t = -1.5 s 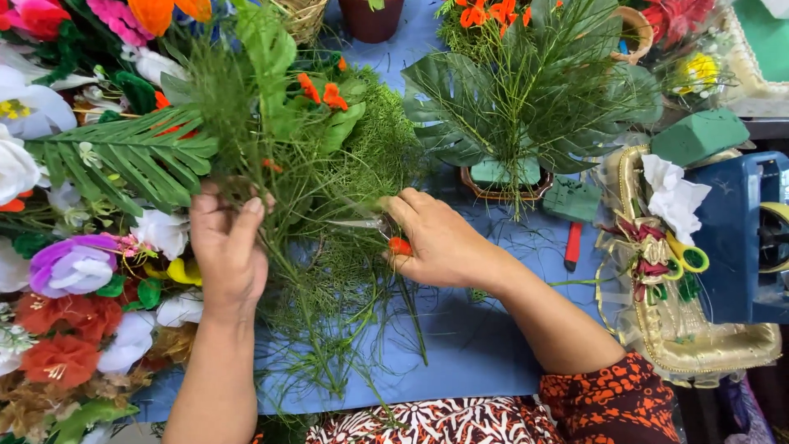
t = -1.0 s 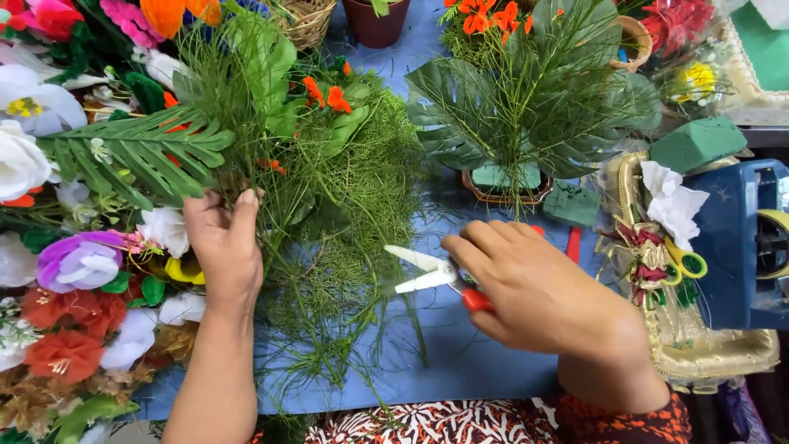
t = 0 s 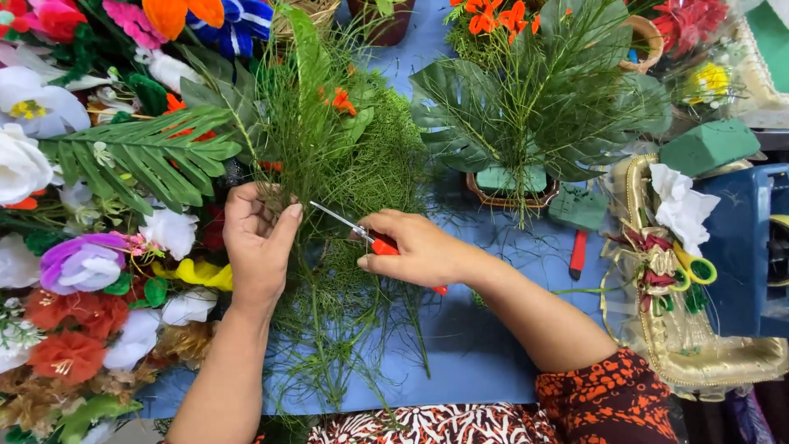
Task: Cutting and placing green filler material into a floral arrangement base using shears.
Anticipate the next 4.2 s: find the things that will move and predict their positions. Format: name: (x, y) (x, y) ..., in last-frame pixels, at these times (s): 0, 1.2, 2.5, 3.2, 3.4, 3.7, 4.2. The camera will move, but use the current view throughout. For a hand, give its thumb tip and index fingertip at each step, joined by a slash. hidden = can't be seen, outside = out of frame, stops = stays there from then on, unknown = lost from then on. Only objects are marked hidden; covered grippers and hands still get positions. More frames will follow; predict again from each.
red-handled shears: (374, 241) (373, 238) (365, 239) (373, 246) (395, 240) (413, 241) (424, 255)
bunch of wispy green filler: (293, 142) (308, 145) (318, 143) (278, 130) (278, 130) (288, 134) (297, 141)
left hand: (296, 204)/(274, 190) (305, 206)/(286, 196) (309, 204)/(294, 194) (278, 197)/(264, 189) (278, 196)/(262, 186) (283, 198)/(269, 185) (296, 208)/(282, 192)
right hand: (362, 261)/(357, 232) (360, 254)/(356, 236) (353, 253)/(351, 250) (358, 262)/(362, 246) (384, 271)/(396, 231) (397, 270)/(415, 219) (344, 208)/(337, 197)

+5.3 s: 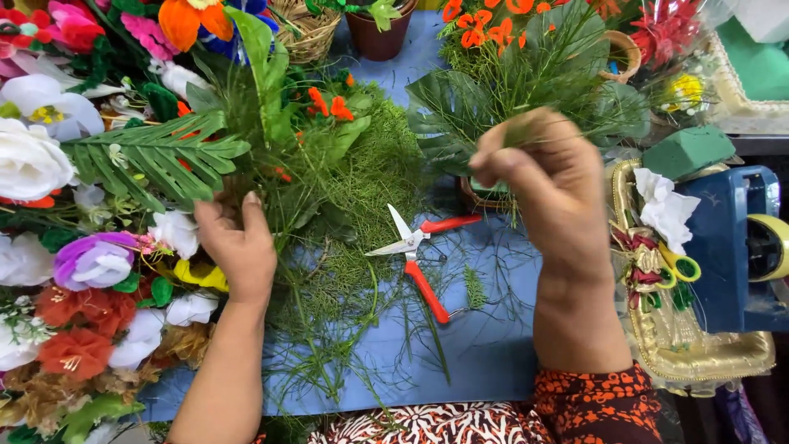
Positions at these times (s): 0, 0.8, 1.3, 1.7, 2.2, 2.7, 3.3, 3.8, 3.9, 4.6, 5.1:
red-handled shears: (415, 247) (415, 247) (415, 247) (415, 247) (415, 247) (415, 247) (415, 247) (418, 254) (418, 253) (427, 255) (432, 245)
bunch of wispy green filler: (253, 148) (296, 163) stops
thin green filler sprig: (515, 131) (418, 164) (395, 181) (276, 118) hidden hidden (366, 183) (354, 199) (354, 200) (351, 197) (367, 199)
left hand: (249, 197)/(234, 197) (356, 227)/(354, 194) (399, 194)/(396, 180) (312, 124)/(296, 115) unknown
right hand: (492, 155)/(498, 154) (425, 200)/(441, 208) (417, 196)/(403, 209) (401, 195)/(397, 204) (323, 338)/(275, 291) (302, 427)/(293, 423) (411, 287)/(436, 218) (420, 289)/(435, 222) (423, 282)/(434, 222) (426, 285)/(424, 240) (420, 270)/(427, 230)

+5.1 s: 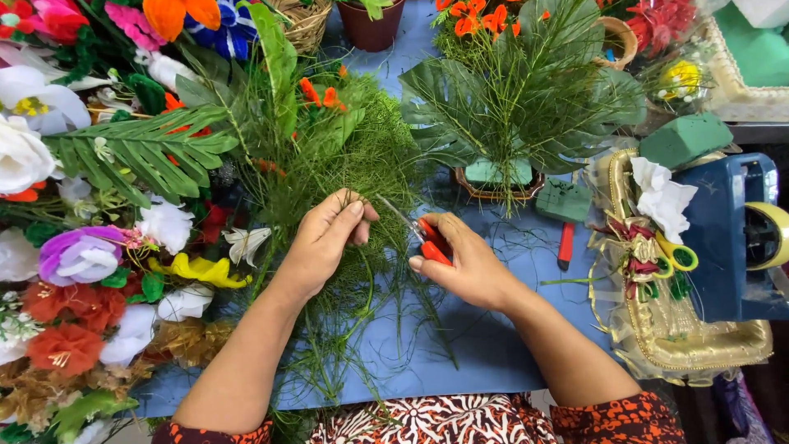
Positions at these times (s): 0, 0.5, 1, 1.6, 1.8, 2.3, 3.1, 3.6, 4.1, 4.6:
red-handled shears: (423, 237) (418, 238) (419, 234) (418, 240) (419, 239) (423, 236) (410, 246) (423, 240) stops
thin green filler sprig: (357, 191) (368, 196) (363, 197) (365, 219) (366, 222) (368, 225) (376, 230) (396, 250) (407, 252) (596, 169)
left hand: (358, 203)/(377, 214) (364, 214)/(385, 217) (359, 211)/(379, 214) (360, 233)/(377, 251) (364, 240)/(378, 256) (365, 241)/(376, 257) (376, 235)/(392, 231) (410, 274)/(408, 215) (410, 271)/(409, 207) (448, 263)/(455, 227)
right hand: (412, 263)/(419, 222) (411, 257)/(408, 232) (411, 250)/(413, 240) (414, 269)/(410, 231) (415, 267)/(412, 230) (419, 255)/(420, 241) (406, 256)/(411, 233) (401, 273)/(396, 261) (412, 273)/(412, 271) (609, 179)/(608, 178)

